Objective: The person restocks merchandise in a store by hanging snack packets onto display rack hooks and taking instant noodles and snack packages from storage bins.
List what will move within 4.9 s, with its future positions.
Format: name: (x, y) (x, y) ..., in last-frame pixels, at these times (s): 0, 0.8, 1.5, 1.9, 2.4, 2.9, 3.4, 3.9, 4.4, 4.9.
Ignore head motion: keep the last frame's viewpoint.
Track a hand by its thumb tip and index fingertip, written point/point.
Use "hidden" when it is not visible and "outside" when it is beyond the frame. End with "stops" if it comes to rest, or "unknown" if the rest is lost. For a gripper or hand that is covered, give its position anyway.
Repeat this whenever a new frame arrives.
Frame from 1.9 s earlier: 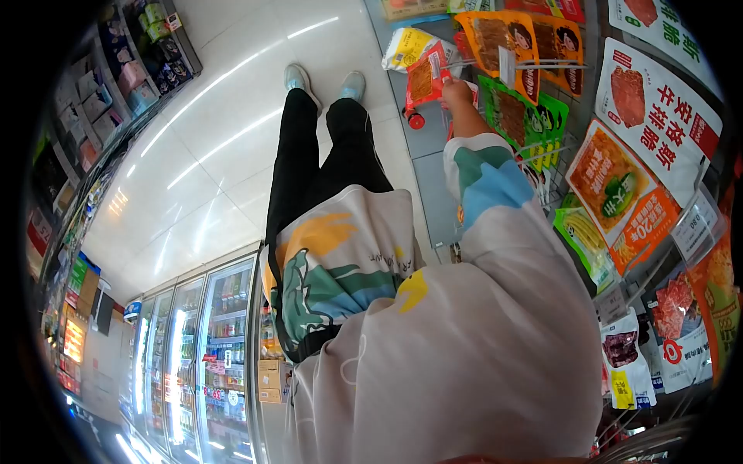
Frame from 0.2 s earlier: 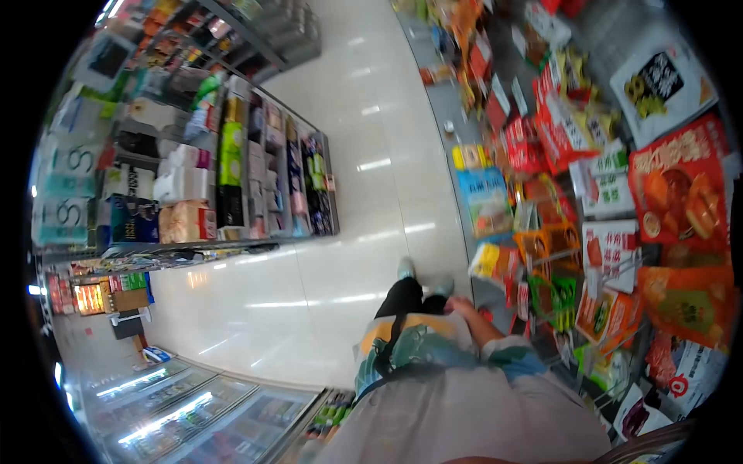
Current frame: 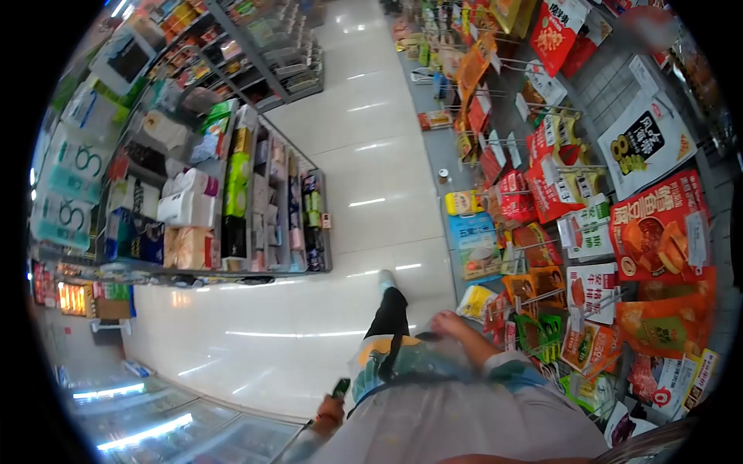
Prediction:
green peanut packet: hidden (347, 128) (312, 32) (310, 2) outside outside outside outside outside outside
right hand: (435, 314)/(432, 318) (357, 138)/(359, 138) (318, 27)/(315, 35) outside/(312, 4) outside outside outside outside outside outside

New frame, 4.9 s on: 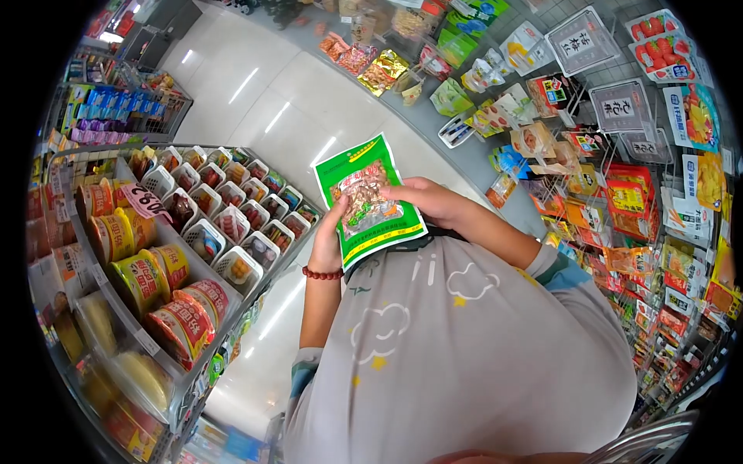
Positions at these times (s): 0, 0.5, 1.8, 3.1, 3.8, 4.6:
green peanut packet: (369, 200) (374, 173) (291, 66) outside outside outside
left hand: (341, 195)/(361, 185) (346, 164)/(371, 157) (269, 52)/(293, 54) outside outside outside
right hand: (383, 191)/(374, 200) (388, 167)/(378, 176) (310, 48)/(295, 65) outside outside outside

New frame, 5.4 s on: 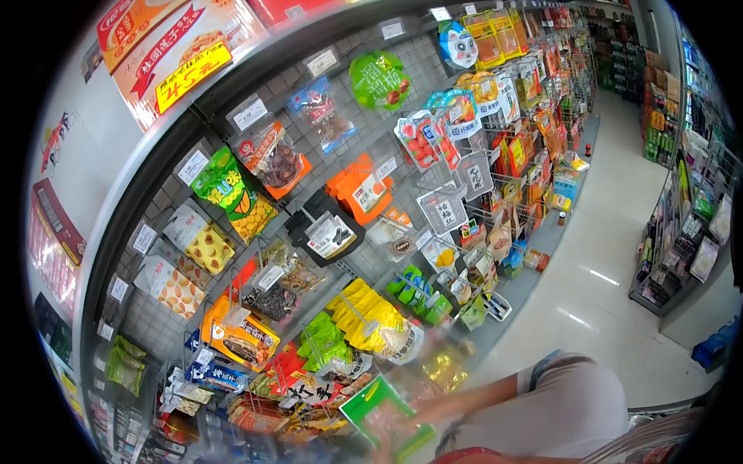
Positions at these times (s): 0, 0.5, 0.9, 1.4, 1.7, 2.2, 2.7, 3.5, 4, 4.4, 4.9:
green peanut packet: (387, 420) (392, 404) (421, 371) (419, 385) (393, 428) outside outside outside outside outside outside
left hand: (387, 427)/(385, 418) (400, 402)/(399, 394) (418, 377)/(417, 370) (414, 397)/(420, 389) (379, 439)/(389, 430) outside outside outside outside outside outside
right hand: (398, 422)/(410, 429) (409, 407)/(411, 415) (441, 370)/(441, 382) (428, 371)/(423, 374) (400, 415)/(399, 418) outside outside outside outside outside outside

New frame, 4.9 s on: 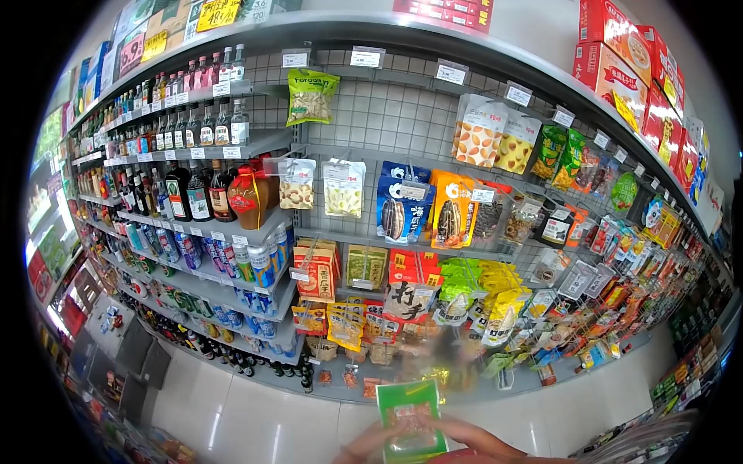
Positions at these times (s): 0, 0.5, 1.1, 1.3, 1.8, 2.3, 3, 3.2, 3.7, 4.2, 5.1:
green peanut packet: (411, 420) (400, 417) (390, 402) (390, 403) (390, 402) (374, 393) (371, 397) (370, 398) (371, 402) (379, 419) (381, 414)
left hand: (406, 421)/(412, 418) (396, 417)/(401, 413) (376, 409)/(380, 400) (377, 411)/(379, 399) (375, 411)/(378, 397) (362, 402)/(363, 389) (357, 407)/(359, 395) (356, 408)/(358, 395) (359, 412)/(361, 398) (365, 422)/(371, 412) (369, 418)/(378, 418)
right hand: (422, 414)/(413, 419) (412, 415)/(405, 416) (406, 417)/(399, 411) (406, 417)/(400, 409) (406, 415)/(400, 409) (405, 415)/(398, 413) (401, 417)/(395, 416) (401, 417)/(395, 416) (398, 424)/(393, 423) (389, 422)/(385, 425) (392, 411)/(382, 414)

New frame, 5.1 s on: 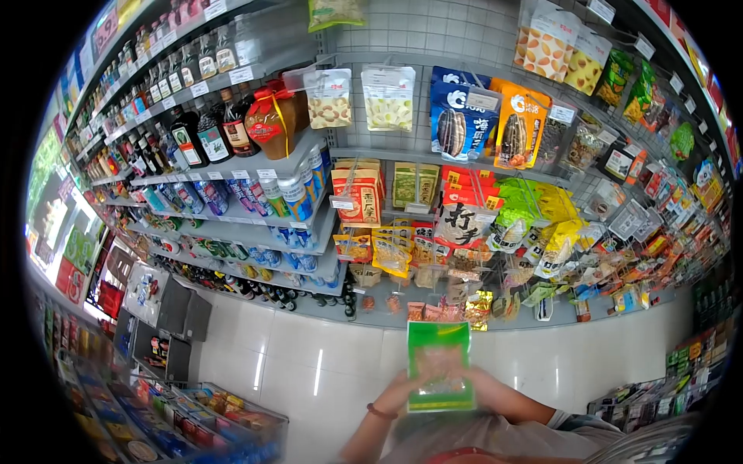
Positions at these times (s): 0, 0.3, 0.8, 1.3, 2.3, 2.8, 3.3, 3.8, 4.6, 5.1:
green peanut packet: (440, 365) (451, 363) (460, 370) (534, 351) (585, 341) (581, 351) (577, 357) (567, 360) (525, 362) (492, 364)
left hand: (428, 372)/(436, 369) (433, 371)/(439, 367) (442, 380)/(444, 376) (522, 360)/(517, 356) (578, 351)/(568, 348) (573, 359)/(563, 359) (569, 364)/(563, 364) (564, 365)/(558, 364) (517, 365)/(516, 365) (477, 366)/(480, 364)
right hand: (453, 364)/(440, 364) (463, 365)/(447, 367) (469, 382)/(454, 387) (540, 360)/(521, 368) (598, 337)/(578, 353) (595, 346)/(578, 361) (589, 351)/(571, 365) (571, 358)/(556, 367) (526, 356)/(514, 363) (497, 359)/(487, 370)

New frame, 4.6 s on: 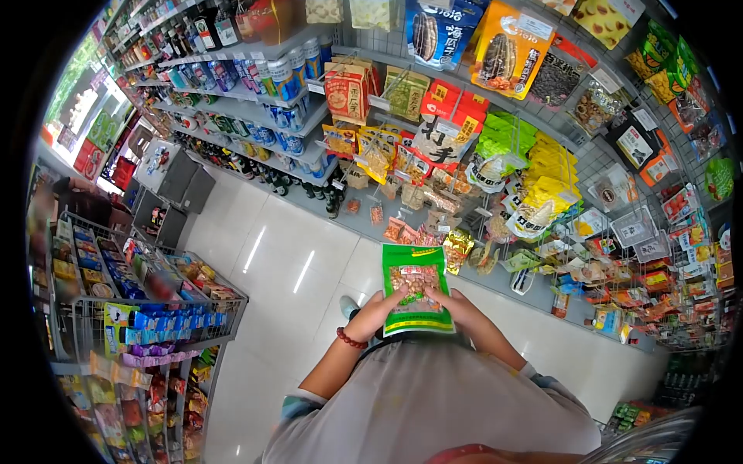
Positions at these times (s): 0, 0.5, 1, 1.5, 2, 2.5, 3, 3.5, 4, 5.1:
green peanut packet: (417, 289) (381, 273) (397, 267) (392, 280) (349, 263) (361, 229) (366, 226) (379, 224) stops
left hand: (406, 287)/(414, 291) (366, 267)/(378, 271) (383, 259)/(391, 263) (378, 270)/(383, 267) (332, 265)/(338, 261) (331, 275)/(330, 276) (375, 296)/(356, 295) (368, 283)/(364, 285) stops
right hand: (428, 287)/(421, 292) (391, 270)/(384, 283) (407, 265)/(397, 277) (400, 274)/(395, 287) (363, 259)/(360, 263) (371, 230)/(369, 232) (369, 228)/(370, 230) (382, 228)/(387, 226) (365, 206)/(375, 198) (360, 203)/(372, 204)

